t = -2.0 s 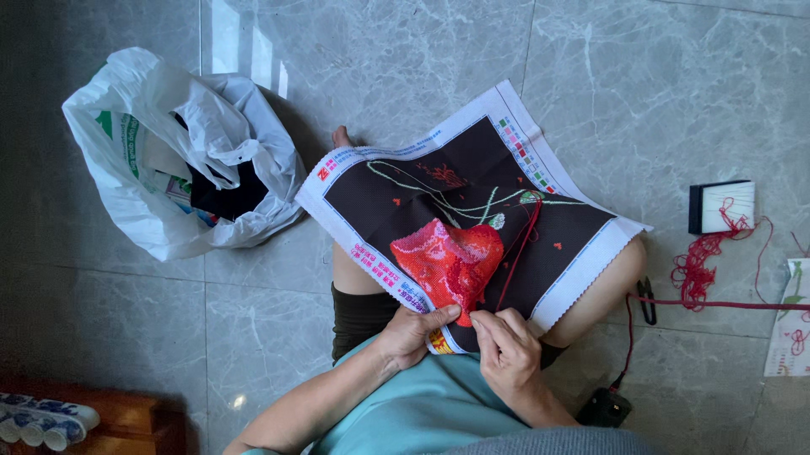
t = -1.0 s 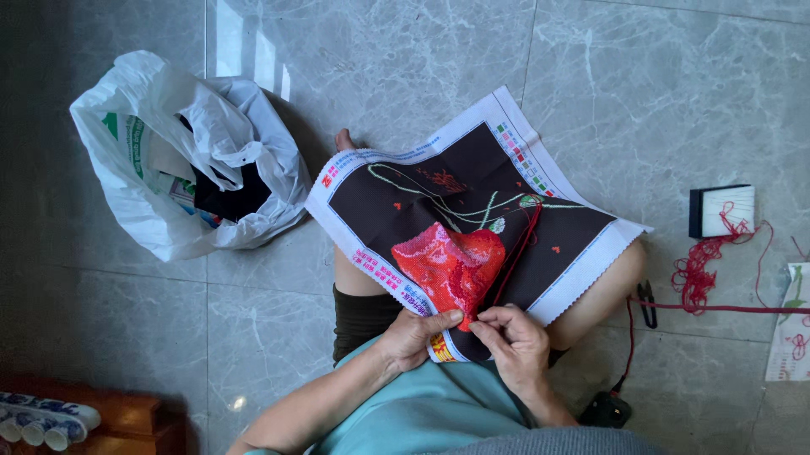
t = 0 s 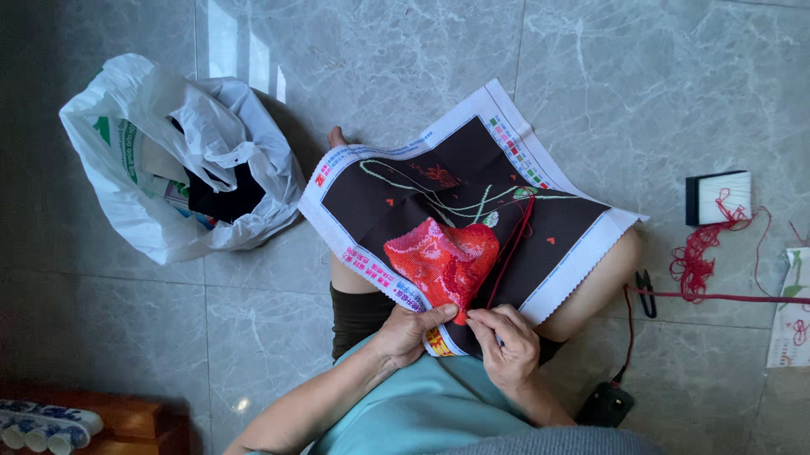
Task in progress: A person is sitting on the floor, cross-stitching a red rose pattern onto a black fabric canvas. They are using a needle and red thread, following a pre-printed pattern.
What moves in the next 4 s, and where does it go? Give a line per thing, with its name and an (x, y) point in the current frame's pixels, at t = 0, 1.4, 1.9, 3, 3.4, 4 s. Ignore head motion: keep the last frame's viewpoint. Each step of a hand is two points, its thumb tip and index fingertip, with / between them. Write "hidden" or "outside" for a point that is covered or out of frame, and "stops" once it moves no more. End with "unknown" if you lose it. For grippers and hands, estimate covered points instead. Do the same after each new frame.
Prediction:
needle with red thread: (464, 316) (464, 315) (465, 316) (462, 311) (450, 309) (437, 294)
left hand: (454, 310)/(455, 293) (456, 311)/(458, 296) (456, 312)/(457, 300) (445, 309)/(441, 284) (445, 311)/(440, 290) (439, 306)/(430, 283)
right hand: (472, 319)/(471, 312) (471, 317)/(473, 315) (474, 319)/(471, 313) (461, 317)/(470, 305) (457, 308)/(459, 312) (436, 304)/(441, 297)

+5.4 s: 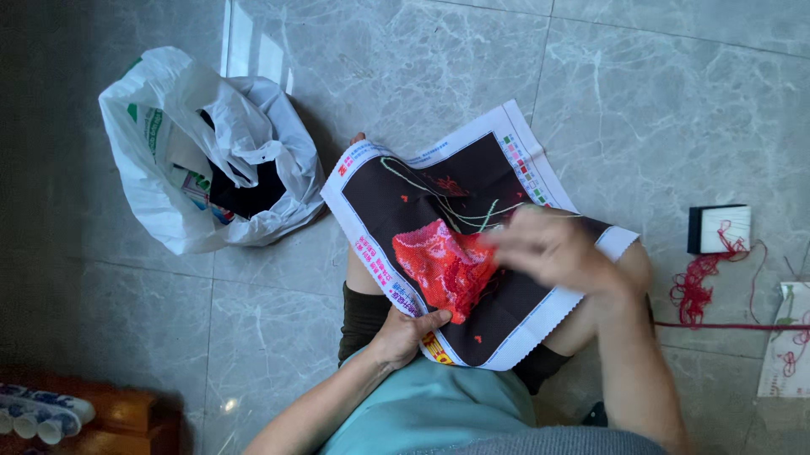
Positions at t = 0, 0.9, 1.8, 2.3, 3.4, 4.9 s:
black cross-stitch canvas with red rose: (468, 231) (468, 231) (469, 233) (470, 235) (469, 233) (514, 281)
needle with red thread: (482, 243) (454, 255) (517, 129) (472, 267) (553, 262) (426, 305)
left hand: (462, 312)/(454, 292) (462, 312)/(452, 291) (464, 319)/(458, 298) (459, 314)/(454, 298) (451, 310)/(441, 287) (411, 309)/(413, 280)
right hand: (498, 246)/(489, 236) (456, 263)/(451, 259) (534, 127)/(532, 134) (486, 277)/(478, 270) (554, 331)/(554, 276) (435, 313)/(429, 304)

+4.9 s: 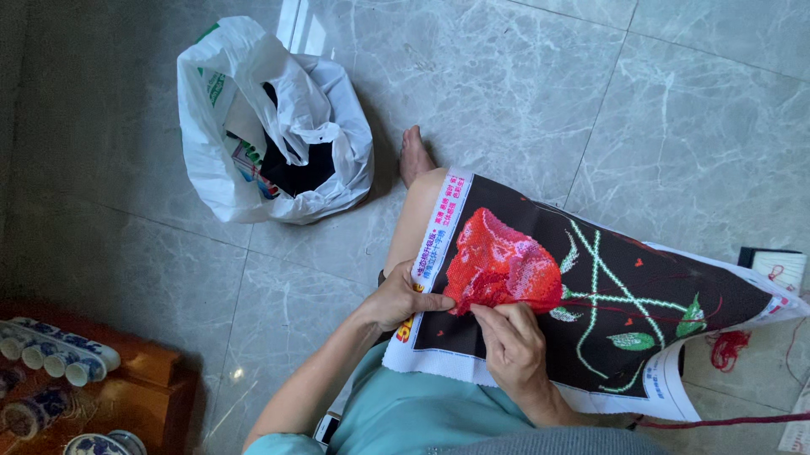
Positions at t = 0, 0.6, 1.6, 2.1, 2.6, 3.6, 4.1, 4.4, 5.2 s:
needle with red thread: (470, 306) (469, 306) (468, 304) (471, 304) (469, 303) (479, 305) (481, 302) (482, 301) (487, 305)
left hand: (452, 308)/(456, 279) (456, 306)/(459, 281) (456, 306)/(461, 282) (459, 306)/(464, 283) (469, 307)/(462, 292) (470, 307)/(474, 288) (474, 304)/(477, 288) (475, 304)/(478, 289) (478, 308)/(481, 296)
right hand: (477, 315)/(473, 305) (486, 313)/(474, 304) (488, 310)/(474, 301) (485, 309)/(476, 301) (487, 308)/(473, 301) (495, 311)/(483, 299) (496, 309)/(484, 297) (497, 308)/(485, 298) (498, 309)/(491, 306)

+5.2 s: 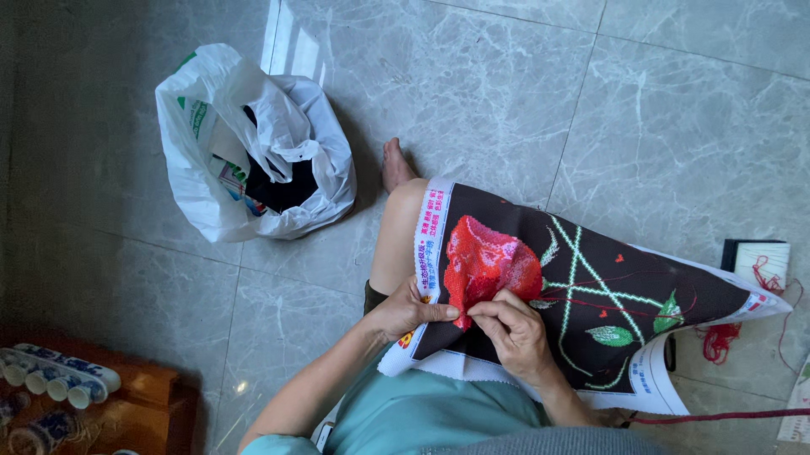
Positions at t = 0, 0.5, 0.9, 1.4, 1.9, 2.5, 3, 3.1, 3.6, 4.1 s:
left hand: (458, 316)/(460, 303) (457, 314)/(458, 301) (455, 311)/(458, 290) (459, 310)/(461, 292) (464, 309)/(464, 293) (464, 309)/(461, 293) (471, 323)/(467, 305) (470, 322)/(467, 302) (472, 313)/(461, 290) (479, 308)/(461, 283)

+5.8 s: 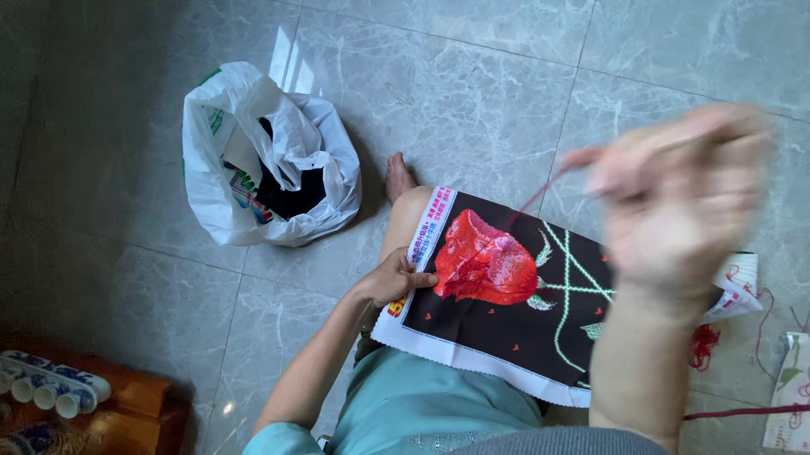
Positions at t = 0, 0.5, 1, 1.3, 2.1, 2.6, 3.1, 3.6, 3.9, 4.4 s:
needle with red thread: (586, 181) (694, 221) (463, 274) (485, 266) (474, 228) (456, 248) (445, 270) (460, 230) (480, 221) (474, 263)
left hand: (439, 281)/(447, 268) (434, 278)/(431, 266) (433, 277)/(430, 272) (435, 276)/(431, 269) (436, 275)/(433, 267) (435, 276)/(432, 269) (429, 278)/(432, 264) (438, 294)/(434, 270) (439, 293)/(434, 269) (444, 295)/(439, 281)
right hand: (690, 143)/(682, 138) (612, 220)/(611, 206) (470, 283)/(463, 273) (489, 274)/(485, 262) (479, 229)/(479, 229) (470, 251)/(457, 248) (446, 275)/(445, 271) (465, 232)/(463, 230) (487, 218)/(484, 222) (482, 282)/(474, 266)

